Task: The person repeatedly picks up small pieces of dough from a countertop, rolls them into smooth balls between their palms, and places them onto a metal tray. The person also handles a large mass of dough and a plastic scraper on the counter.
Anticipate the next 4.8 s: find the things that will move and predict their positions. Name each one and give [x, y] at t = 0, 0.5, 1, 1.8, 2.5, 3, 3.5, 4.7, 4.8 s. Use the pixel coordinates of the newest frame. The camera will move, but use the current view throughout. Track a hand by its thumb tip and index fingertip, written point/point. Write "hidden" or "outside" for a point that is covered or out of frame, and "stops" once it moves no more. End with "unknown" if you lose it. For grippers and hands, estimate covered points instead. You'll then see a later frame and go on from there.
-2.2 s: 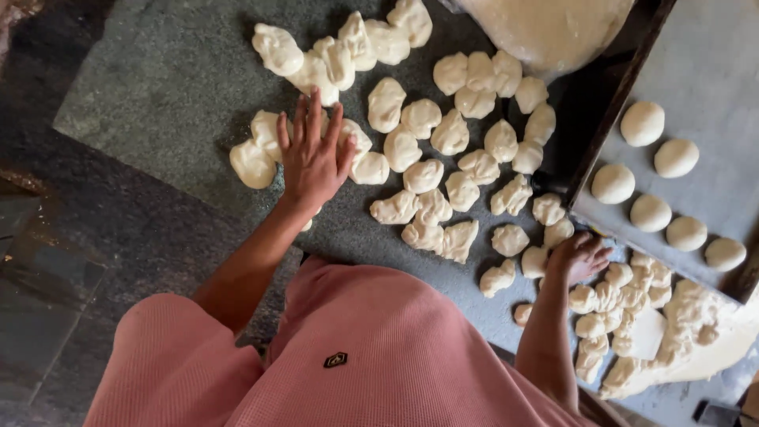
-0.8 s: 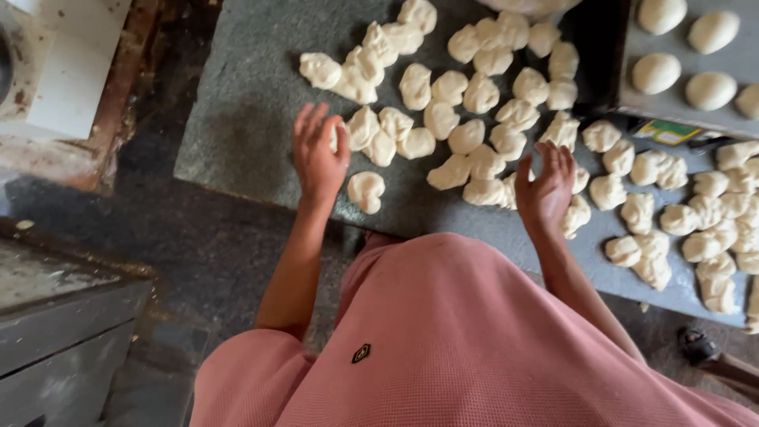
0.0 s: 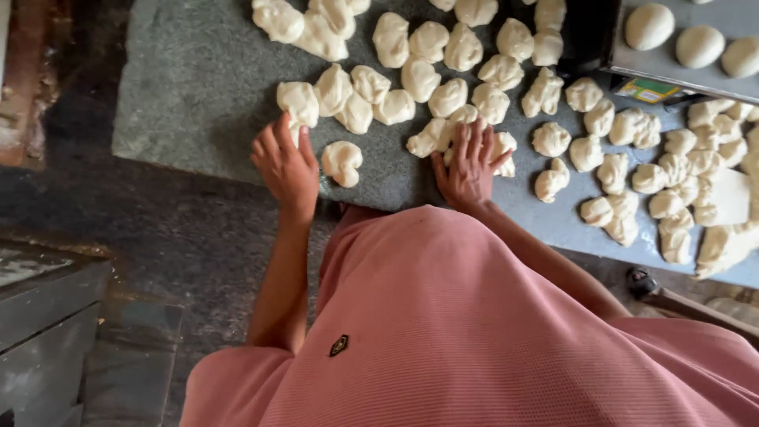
dough piece shaped into a ball: [482, 162] [482, 162] [482, 162] [482, 162] [482, 162] [513, 147] [519, 140] hidden hidden
small stretchy dough piece: [503, 154] [503, 154] [503, 154] [503, 154] [510, 162] [514, 166] [511, 160] stops
left hand: [314, 128]/[297, 113] [298, 99]/[283, 78] [315, 21]/outside [334, 62]/[313, 25] [389, 141]/[372, 87] [470, 142]/[465, 121] [507, 174]/[498, 149] [535, 157]/[530, 172] [552, 146]/[543, 169]
right hand: [446, 159]/[476, 126] [445, 130]/[464, 103] [450, 29]/[479, 3] [489, 1]/outside [463, 169]/[476, 133] [511, 181]/[512, 158] [569, 171]/[556, 165] [652, 195]/[619, 180] [638, 196]/[619, 185]

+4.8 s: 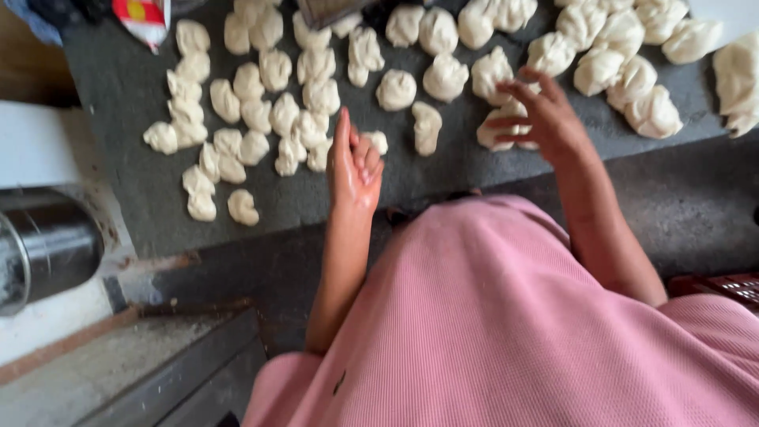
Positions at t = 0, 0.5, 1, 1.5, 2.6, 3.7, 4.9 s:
dough piece shaped into a ball: hidden [330, 142] [329, 149] hidden [298, 214] [282, 189] [276, 195]
small stretchy dough piece: [375, 142] [375, 142] [375, 142] [375, 142] hidden [443, 136] [347, 141]
left hand: [341, 128]/[352, 152] [349, 142]/[333, 116] [336, 172]/[329, 141] [343, 158]/[340, 146] [299, 214]/[314, 201] [296, 176]/[283, 167] [290, 183]/[275, 180]
right hand: [512, 87]/[522, 72] [520, 99]/[542, 60] [482, 115]/[502, 84] [368, 158]/[384, 105] [367, 159]/[357, 139] [430, 145]/[429, 117] [360, 110]/[348, 90]

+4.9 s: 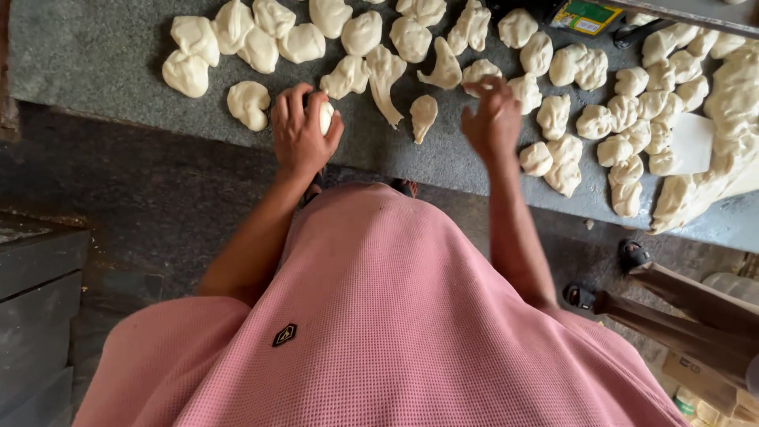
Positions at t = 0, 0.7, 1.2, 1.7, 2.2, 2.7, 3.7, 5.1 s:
dough piece shaped into a ball: [321, 116] [355, 112] [347, 110] [347, 123] [374, 134] [367, 166] hidden [357, 118]
small stretchy dough piece: [423, 116] [457, 135] [613, 243] [555, 214] [479, 177] [469, 142] hidden hidden
left hand: [337, 114]/[324, 100] [364, 107]/[355, 94] [362, 104]/[351, 92] [361, 106]/[351, 92] [398, 133]/[394, 118] [402, 134]/[389, 151] [338, 111]/[329, 110] [381, 123]/[366, 108]
right hand: [458, 100]/[465, 76] [480, 133]/[475, 133] [650, 222]/[648, 220] [664, 242]/[675, 249] [484, 185]/[476, 180] [465, 155]/[474, 138] [459, 130]/[466, 126] [477, 140]/[483, 142]

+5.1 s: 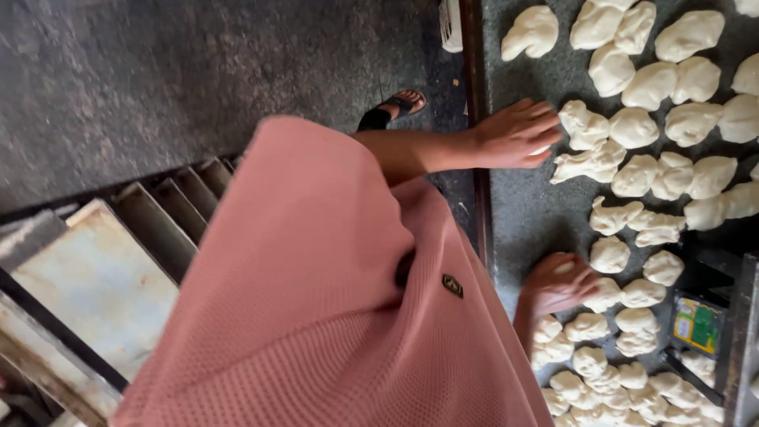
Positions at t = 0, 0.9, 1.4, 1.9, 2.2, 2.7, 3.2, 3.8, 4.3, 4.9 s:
dough piece shaped into a ball: [540, 145] hidden hidden [515, 204] [525, 225] hidden hidden [532, 205] [531, 220] [529, 237]
small stretchy dough piece: hidden hidden hidden [528, 247] [534, 252] hidden hidden hidden hidden [541, 263]
left hand: [544, 167]/[557, 148] [544, 128]/[536, 122] [519, 166]/[516, 163] [529, 207]/[550, 189] [550, 218]/[531, 215] [554, 166]/[547, 162] [549, 182]/[546, 177] [563, 195]/[566, 188] [542, 210]/[561, 201] [538, 242]/[547, 239]
right hand: [572, 258]/[572, 264] [538, 259]/[548, 264] [525, 235]/[529, 239] [526, 244]/[550, 245] [517, 244]/[538, 247] [545, 248]/[565, 253] [573, 252]/[577, 257] [567, 259]/[575, 266] [543, 245]/[554, 251] [541, 259]/[555, 258]

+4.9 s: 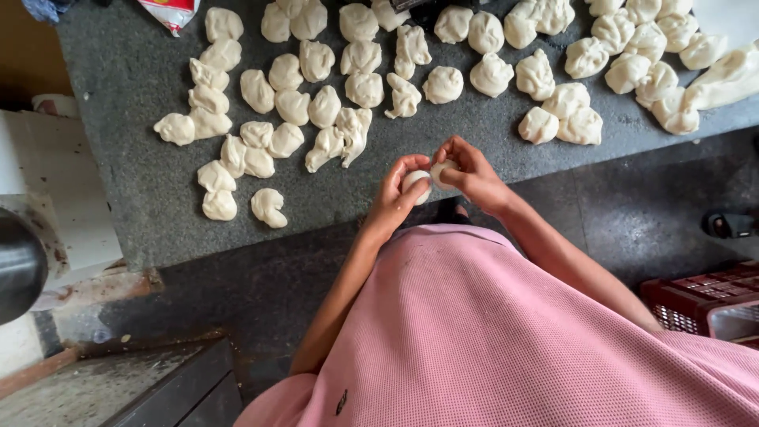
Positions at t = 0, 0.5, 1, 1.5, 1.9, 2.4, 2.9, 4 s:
dough piece shaped into a ball: [416, 186] [322, 199] [337, 199] [354, 195] [367, 192] [383, 188] outside outside
small stretchy dough piece: [444, 173] [502, 160] [474, 158] [463, 164] [455, 169] [445, 176] outside hidden
left hand: [420, 180]/[420, 168] [349, 176]/[342, 174] [346, 180]/[340, 182] [379, 190]/[374, 193] [386, 185]/[378, 177] [393, 199]/[391, 167] outside outside
right hand: [439, 174]/[438, 160] [490, 157]/[496, 147] [462, 145]/[467, 141] [439, 175]/[443, 173] [427, 173]/[435, 170] [439, 195]/[430, 179] [591, 15]/outside outside

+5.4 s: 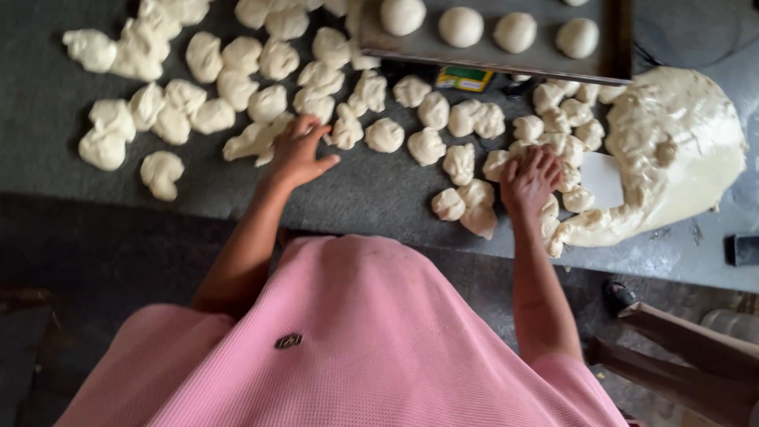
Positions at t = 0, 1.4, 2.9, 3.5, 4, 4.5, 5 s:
rounded dough lump: [447, 204] [447, 204] [210, 192] [226, 179] [290, 191] [281, 190] [308, 197]
soft irregular dough piece: [477, 195] [477, 195] [348, 216] hidden hidden hidden hidden
left hand: [335, 157]/[325, 125] [356, 218]/[358, 190] [230, 174]/[222, 163] [245, 172]/[237, 165] [305, 180]/[301, 174] [314, 177]/[309, 173] [329, 190]/[326, 187]
right hand: [516, 163]/[532, 151] [388, 287]/[386, 288] [352, 204]/[353, 193] [386, 171]/[394, 176] [386, 199]/[391, 200] [380, 216]/[385, 211] [533, 232]/[544, 234]

